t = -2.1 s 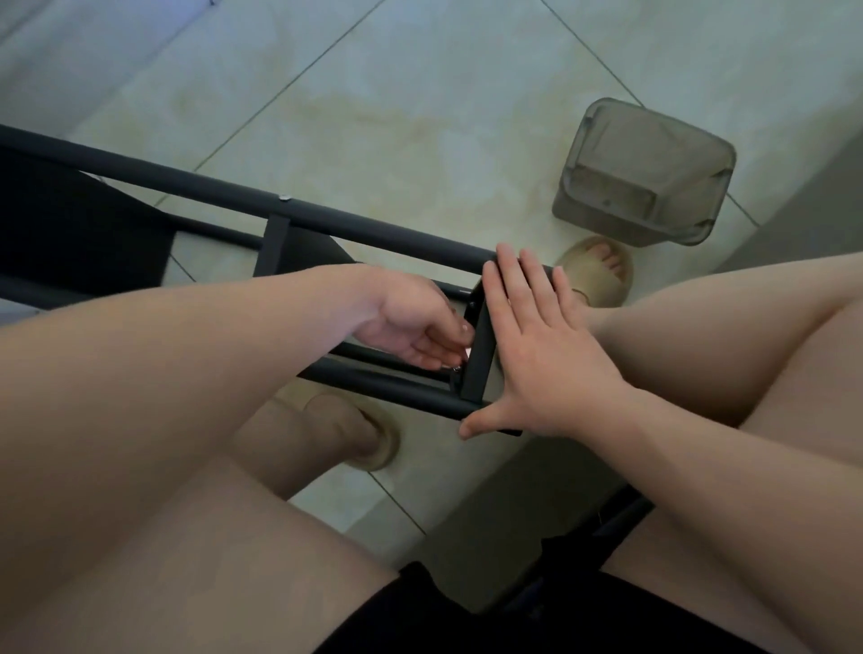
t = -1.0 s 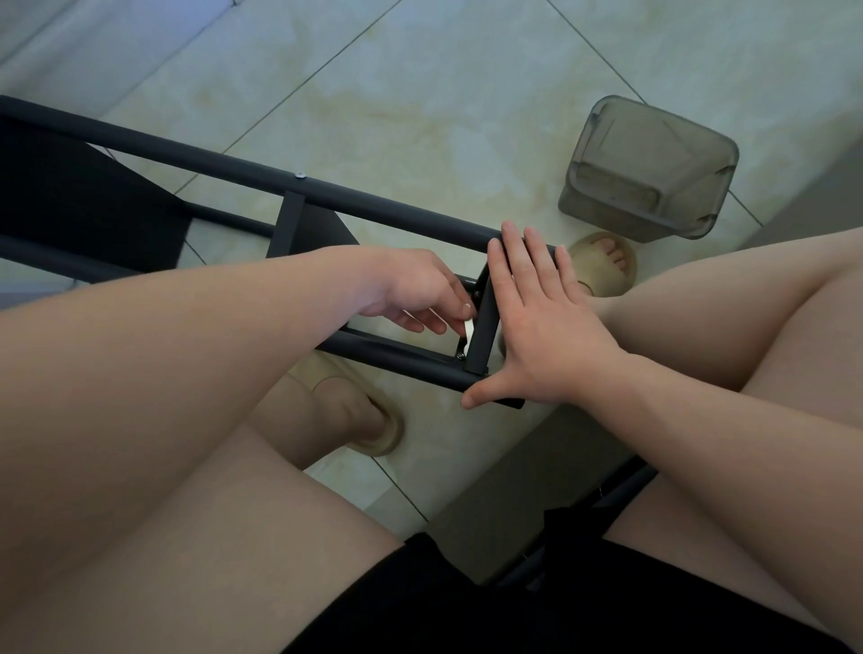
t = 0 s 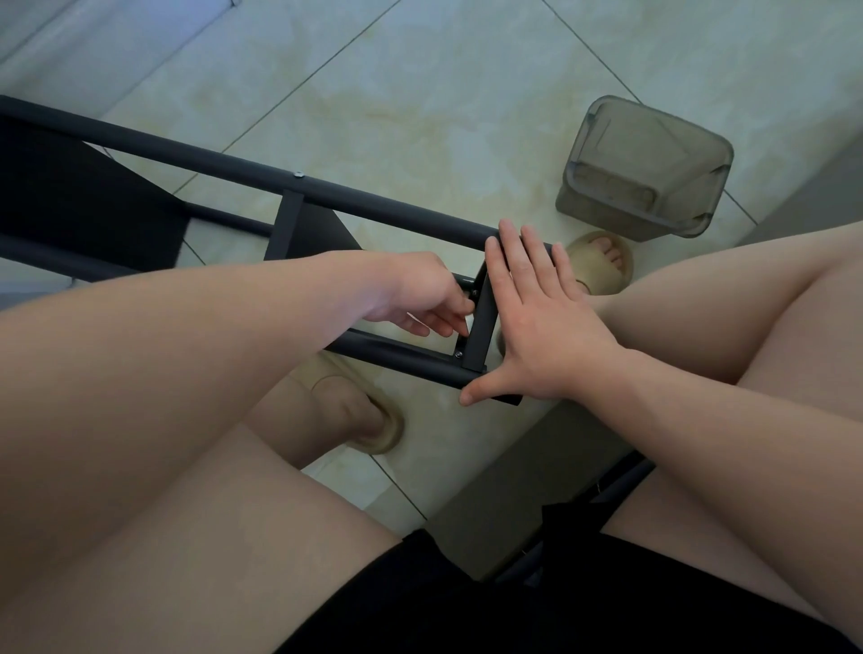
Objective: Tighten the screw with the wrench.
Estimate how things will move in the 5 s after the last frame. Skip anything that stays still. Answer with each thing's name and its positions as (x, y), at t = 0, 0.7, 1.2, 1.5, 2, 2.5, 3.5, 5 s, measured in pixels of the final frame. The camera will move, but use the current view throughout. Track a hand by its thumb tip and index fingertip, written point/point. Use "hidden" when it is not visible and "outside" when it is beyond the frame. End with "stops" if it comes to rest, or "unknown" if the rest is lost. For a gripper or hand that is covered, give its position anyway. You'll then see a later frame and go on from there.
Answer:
small silver wrench: (469, 320) (455, 332) (453, 346) (446, 329) (469, 310) (472, 308) (465, 320) (452, 334)
left hand: (470, 308)/(467, 316) (443, 321)/(445, 333) (439, 344)/(440, 353) (435, 322)/(438, 328) (465, 299)/(465, 309) (472, 299)/(474, 300) (461, 308)/(462, 316) (437, 326)/(444, 340)

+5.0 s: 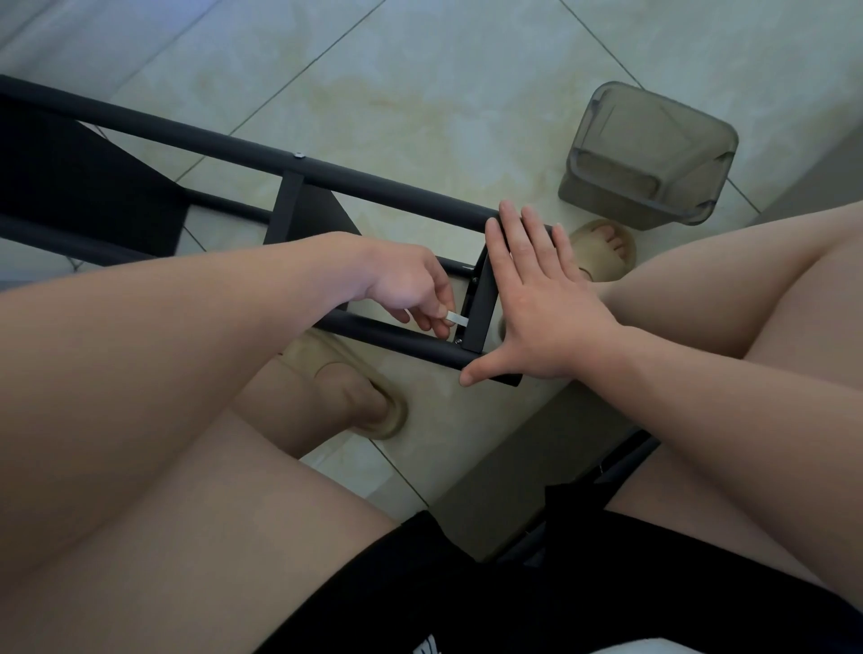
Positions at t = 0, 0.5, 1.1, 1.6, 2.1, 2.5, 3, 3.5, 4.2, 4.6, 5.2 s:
small silver wrench: (456, 318) (453, 329) (464, 304) (473, 288) (468, 299) (467, 304) (470, 298) (467, 303) (451, 319) (451, 327) (432, 151)
black three-tier metal rack: (302, 222) (301, 227) (301, 218) (300, 229) (299, 230) (299, 229) (300, 230) (301, 229) (299, 226) (298, 234) (334, 276)
left hand: (441, 310)/(448, 323) (438, 330)/(440, 335) (452, 296)/(460, 302) (474, 278)/(473, 282) (466, 280)/(470, 291) (467, 286)/(471, 298) (466, 281)/(472, 293) (465, 285)/(468, 299) (436, 310)/(441, 325) (439, 325)/(438, 334) (396, 154)/(402, 160)
right hand: (450, 379)/(493, 216) (449, 378)/(492, 215) (450, 379)/(493, 216) (449, 378)/(492, 215) (449, 378)/(492, 215) (449, 378)/(492, 215) (448, 379)/(491, 215) (448, 377)/(491, 214) (449, 377)/(491, 214) (451, 378)/(491, 214) (476, 243)/(490, 170)

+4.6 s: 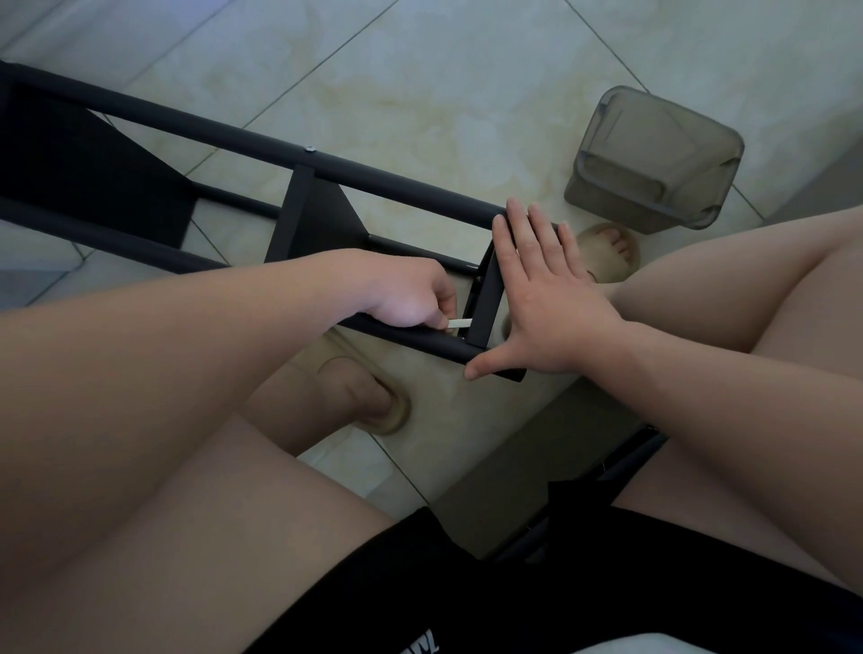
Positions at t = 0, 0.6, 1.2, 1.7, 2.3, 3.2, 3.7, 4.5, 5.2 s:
small silver wrench: (457, 324) (443, 149) (375, 58) (383, 164) (404, 185) (429, 211) (434, 192) (435, 184) (437, 184)
black three-tier metal rack: (310, 227) (343, 270) (260, 153) (280, 141) (299, 189) (298, 153) stops
left hand: (445, 321)/(445, 330) (408, 151)/(414, 157) (335, 80)/(349, 66) (356, 185)/(367, 174) (378, 236)/(378, 236) (418, 209)/(424, 208) (433, 183)/(433, 186) (434, 175)/(434, 178) (434, 174)/(433, 175)
right hand: (457, 372)/(500, 212) (485, 241)/(500, 169) (463, 157)/(474, 97) (464, 193)/(452, 165) (476, 228)/(464, 201) (443, 236)/(440, 141) (440, 235)/(434, 141) stops

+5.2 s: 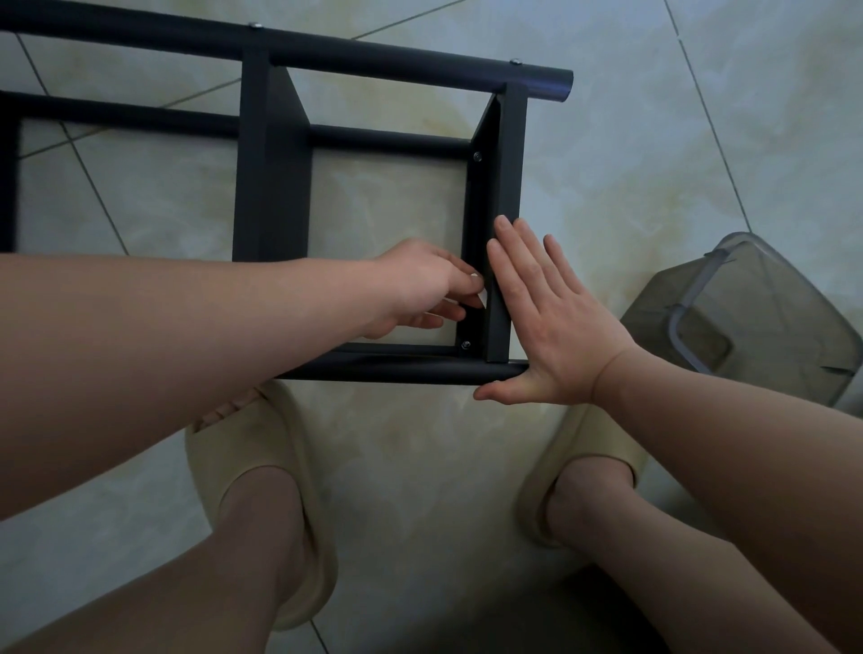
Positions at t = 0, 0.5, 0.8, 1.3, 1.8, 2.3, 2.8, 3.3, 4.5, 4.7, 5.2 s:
small silver wrench: (481, 295) (481, 306) (480, 312) (470, 318) (467, 327) (468, 340) (467, 335) (480, 298) (480, 304) stops
left hand: (482, 280)/(479, 281) (483, 289)/(482, 298) (476, 293)/(478, 303) (458, 306)/(461, 313) (451, 318)/(456, 328) (456, 344)/(452, 350) (453, 321)/(462, 325) (479, 278)/(476, 287) (477, 289)/(479, 292) (474, 291)/(477, 300) (471, 292)/(474, 303)

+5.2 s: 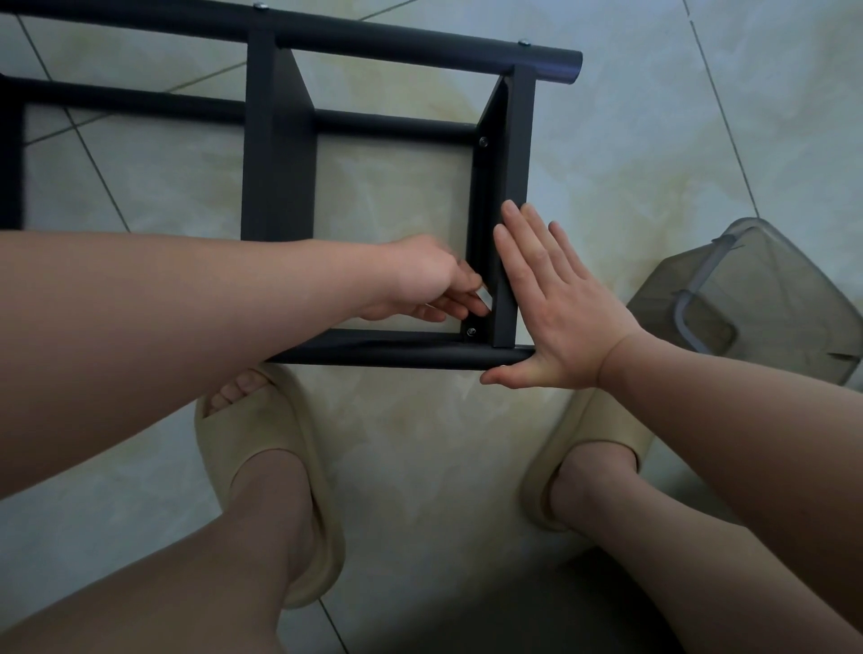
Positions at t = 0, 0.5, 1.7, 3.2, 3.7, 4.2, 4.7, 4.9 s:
small silver wrench: (483, 295) (476, 305) (468, 325) (487, 287) (483, 297) (474, 306) (471, 319) (473, 327)
left hand: (477, 277)/(480, 289) (463, 292)/(467, 304) (453, 318)/(466, 322) (482, 270)/(489, 275) (476, 277)/(481, 289) (460, 291)/(464, 303) (454, 317)/(460, 327) (460, 329)/(459, 336)

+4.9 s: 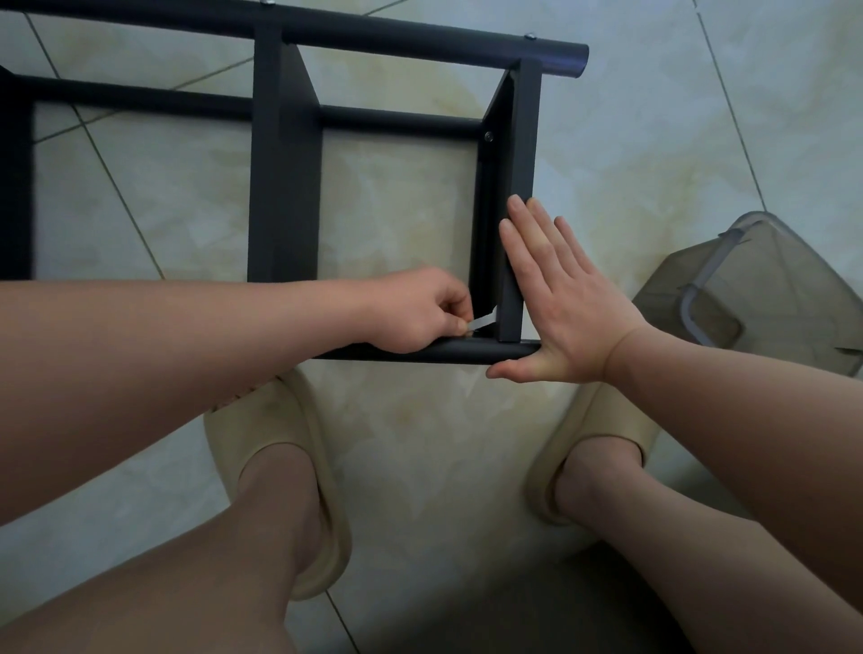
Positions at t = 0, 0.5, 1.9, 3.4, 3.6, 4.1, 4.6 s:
small silver wrench: (479, 322) (442, 199) (551, 314) (488, 548) (502, 562) (531, 531) (539, 516)
black three-tier metal rack: (285, 174) (273, 144) (190, 329) (217, 508) (221, 502) (229, 521) (227, 524)
left hand: (465, 324)/(465, 331) (405, 191)/(406, 202) (470, 315)/(486, 332) (457, 535)/(470, 568) (478, 539)/(499, 550) (544, 516)/(533, 502) (547, 497)/(545, 500)
right hand: (478, 360)/(506, 221) (491, 370)/(504, 197) (633, 414)/(715, 356) outside/(604, 443) outside/(600, 440) outside/(605, 440) outside/(599, 439)

